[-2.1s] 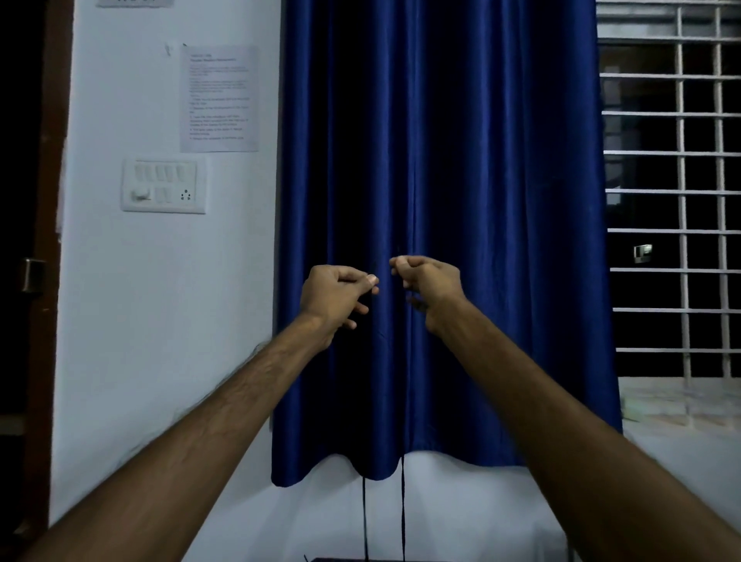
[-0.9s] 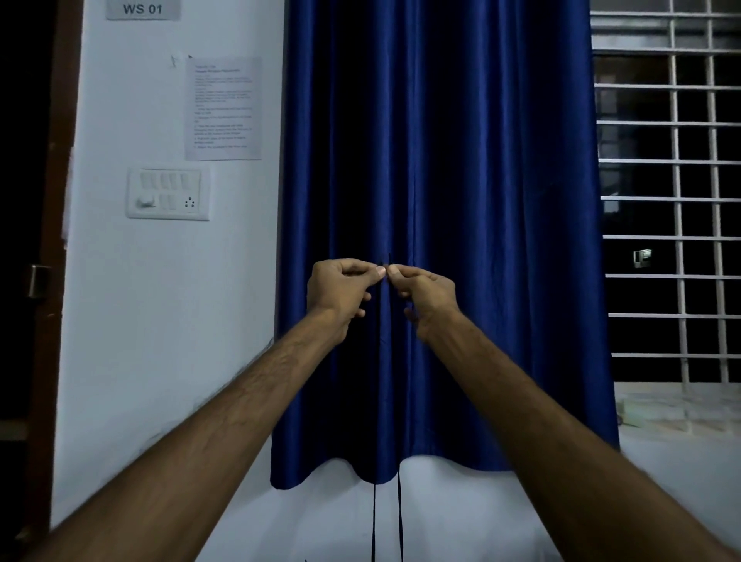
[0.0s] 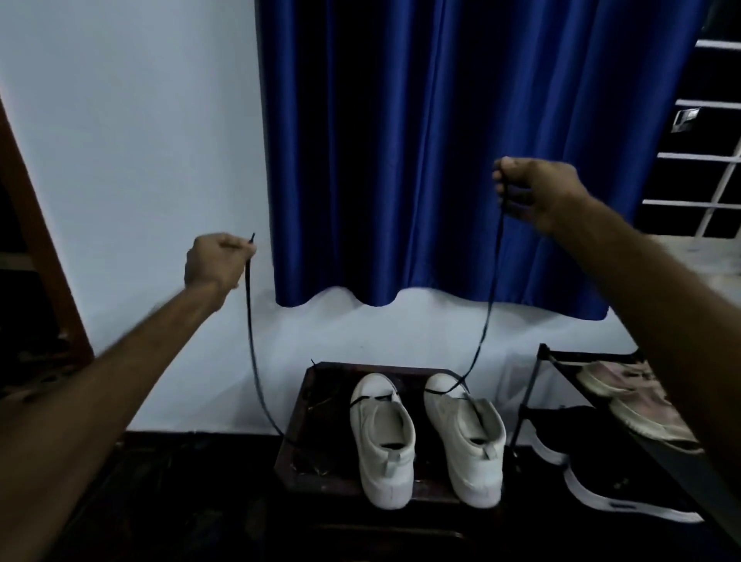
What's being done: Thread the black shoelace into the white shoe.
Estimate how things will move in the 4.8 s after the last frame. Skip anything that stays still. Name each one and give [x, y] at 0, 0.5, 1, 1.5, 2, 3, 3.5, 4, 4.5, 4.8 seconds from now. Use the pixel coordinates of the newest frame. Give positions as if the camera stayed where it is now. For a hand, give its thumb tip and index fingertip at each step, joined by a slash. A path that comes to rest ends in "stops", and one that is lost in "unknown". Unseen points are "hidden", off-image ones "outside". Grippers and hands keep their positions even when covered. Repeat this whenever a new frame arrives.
black shoelace: [434, 392] [427, 386] [377, 396] [370, 397] [368, 397] [367, 397] [361, 404] [356, 401] [351, 398] [349, 404]
left hand: [256, 245]/[252, 248] [373, 379]/[361, 377] [387, 407]/[374, 397] [362, 403]/[366, 396] [354, 408]/[365, 395] [378, 404]/[369, 398] [340, 407]/[347, 405] [299, 389]/[305, 392] [306, 396]/[313, 392] [258, 393]/[268, 386]
right hand: [501, 164]/[496, 165] [421, 345]/[413, 345] [383, 395]/[379, 397] [378, 397]/[377, 399] [371, 398]/[371, 400] [379, 399]/[380, 410] [383, 414]/[374, 409] [381, 413]/[371, 406] [382, 415]/[372, 407] [376, 413]/[372, 408]

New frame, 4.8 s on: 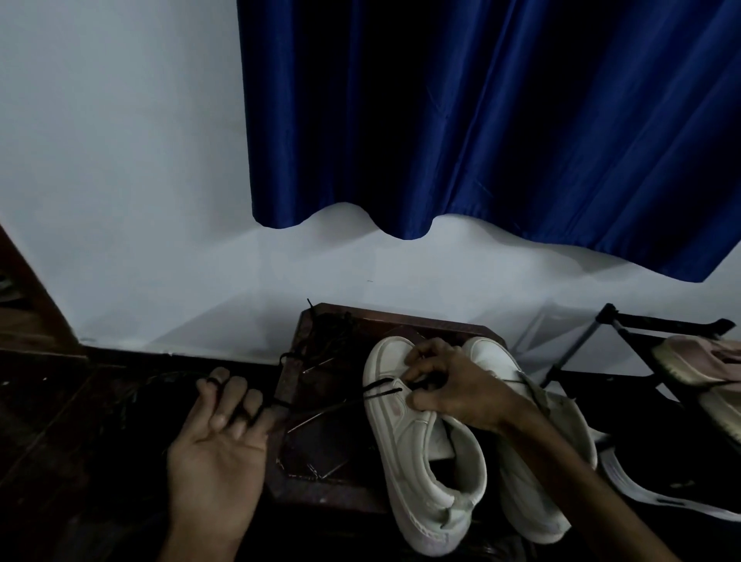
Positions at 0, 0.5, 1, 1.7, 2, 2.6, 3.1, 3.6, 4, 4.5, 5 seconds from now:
black shoelace: [368, 396] [373, 401] [381, 404] [381, 393] [387, 389] [392, 390] [418, 378] [428, 381] [433, 380] [434, 381] [440, 383]
left hand: [225, 370]/[239, 365] [325, 422]/[322, 451] [341, 454]/[303, 481] [353, 453]/[345, 443] [344, 434]/[353, 407] [405, 337]/[413, 357] [432, 374]/[429, 384] [433, 365]/[424, 377] [434, 362]/[427, 374] [438, 367]/[430, 377] [445, 370]/[431, 373]
right hand: [406, 406]/[398, 392] [406, 407]/[399, 390] [407, 413]/[397, 373] [354, 331]/[346, 324] [386, 313]/[388, 299] [412, 338]/[424, 340] [457, 385]/[450, 394] stops

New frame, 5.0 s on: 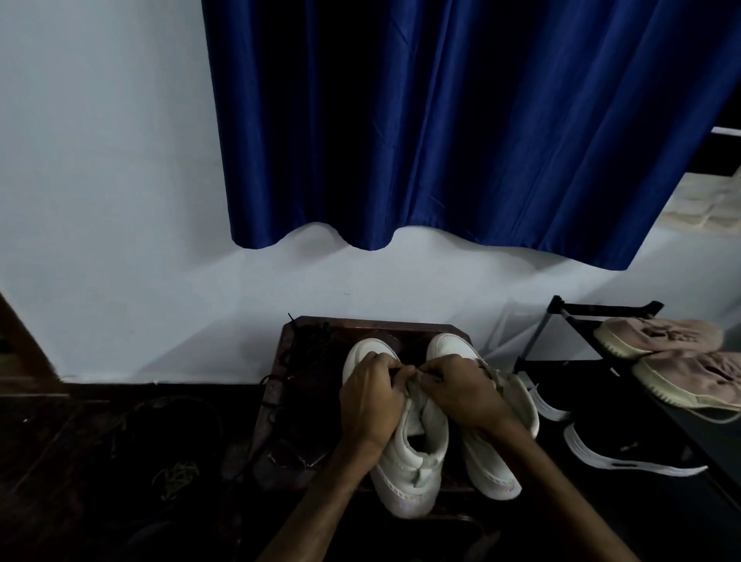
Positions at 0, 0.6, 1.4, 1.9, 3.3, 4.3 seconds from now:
black shoelace: [408, 373] [408, 391] [398, 388] [398, 389] [396, 401] [380, 388]
white shoe: [406, 431] [362, 443] [368, 449] [368, 452] [371, 451] [363, 446]
left hand: [410, 361]/[400, 366] [412, 385]/[407, 409] [391, 403]/[396, 407] [394, 398]/[397, 405] [392, 394]/[395, 410] [346, 378]/[359, 384]
right hand: [417, 371]/[419, 382] [403, 403]/[403, 402] [404, 388]/[408, 402] [403, 390]/[409, 391] [424, 444]/[429, 437] [403, 397]/[411, 402]

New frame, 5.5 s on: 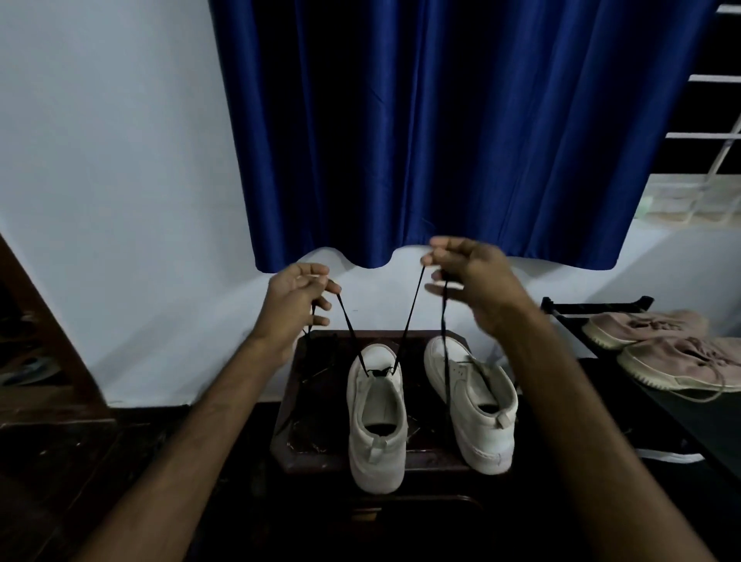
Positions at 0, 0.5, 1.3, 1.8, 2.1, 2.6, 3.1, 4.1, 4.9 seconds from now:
black shoelace: [388, 369] [379, 374] [401, 304] [388, 349] [382, 360] [450, 371] [367, 369] [374, 374] [369, 379]
white shoe: [377, 419] [377, 419] [377, 419] [377, 419] [377, 419] [374, 415] [377, 410] [397, 412] [398, 418]
left hand: [323, 278]/[329, 273] [336, 291]/[350, 283] [399, 310]/[407, 331] [392, 324]/[380, 320] [387, 328]/[374, 317] [400, 388]/[368, 376] [351, 379]/[358, 387] [384, 382]/[376, 386] [371, 379]/[367, 378]
right hand: [438, 257]/[429, 246] [449, 222]/[449, 189] [405, 278]/[406, 251] [390, 319]/[375, 325] [385, 332]/[375, 352] [442, 308]/[438, 309] [372, 368]/[373, 375] [377, 360]/[394, 389] [389, 388]/[388, 384]

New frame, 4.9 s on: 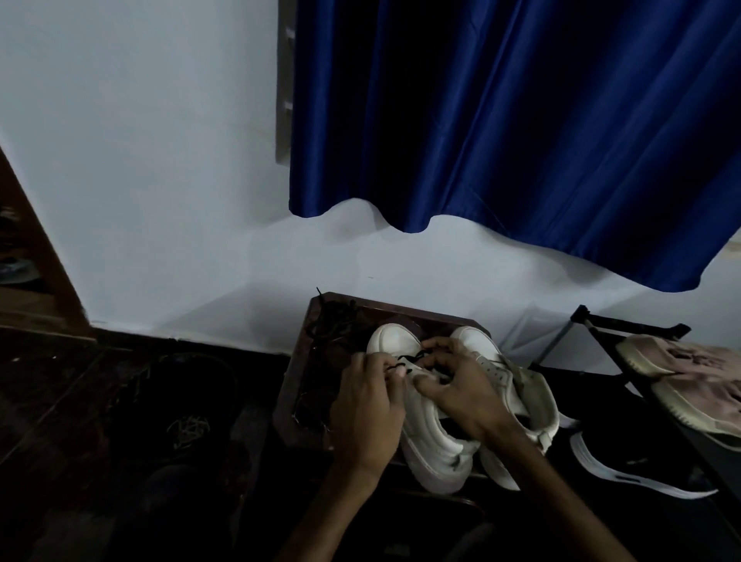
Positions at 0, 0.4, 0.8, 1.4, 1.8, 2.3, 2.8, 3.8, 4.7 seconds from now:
black shoelace: [399, 365] [389, 377] [389, 383] [389, 372] [392, 382] [394, 395] [390, 395] [381, 391] [351, 279]
left hand: [403, 367]/[395, 363] [367, 379]/[364, 386] [343, 358]/[341, 370] [342, 370]/[355, 373] [257, 334]/[267, 351] [353, 445]/[323, 473] [365, 449]/[339, 461] [361, 417]/[355, 408] [326, 213]/[342, 214]
right hand: [415, 378]/[415, 373] [415, 382]/[419, 372] [415, 381]/[416, 375] [415, 381]/[416, 373] [414, 382]/[415, 375] [414, 381]/[415, 369] [395, 376]/[391, 367] [361, 348]/[378, 319] [362, 294]/[361, 298]

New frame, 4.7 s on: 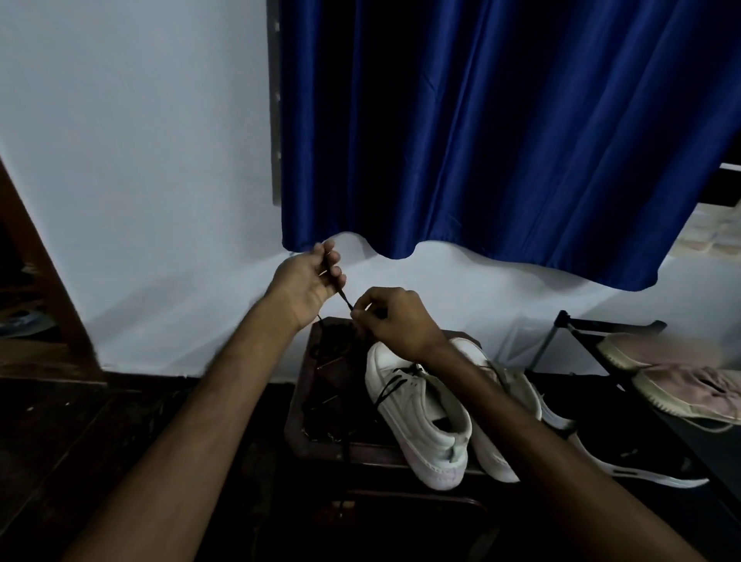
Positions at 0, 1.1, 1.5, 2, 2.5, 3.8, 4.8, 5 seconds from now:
black shoelace: [345, 300] [417, 365] [422, 372] [428, 369] [421, 375] [431, 379] [419, 392] [424, 395]
white shoe: [418, 414] [426, 415] [424, 414] [425, 416] [390, 417] [403, 418] stops
left hand: [320, 246]/[334, 246] [395, 353]/[409, 361] [421, 368]/[419, 370] [422, 366]/[421, 368] [414, 379]/[416, 378] [424, 388]/[421, 380] stops
right hand: [356, 312]/[355, 316] [452, 365]/[443, 369] [453, 365]/[444, 370] [451, 368]/[445, 374] [427, 392]/[422, 390] [440, 385]/[443, 398] [425, 411]/[433, 421] [437, 450]/[448, 451]

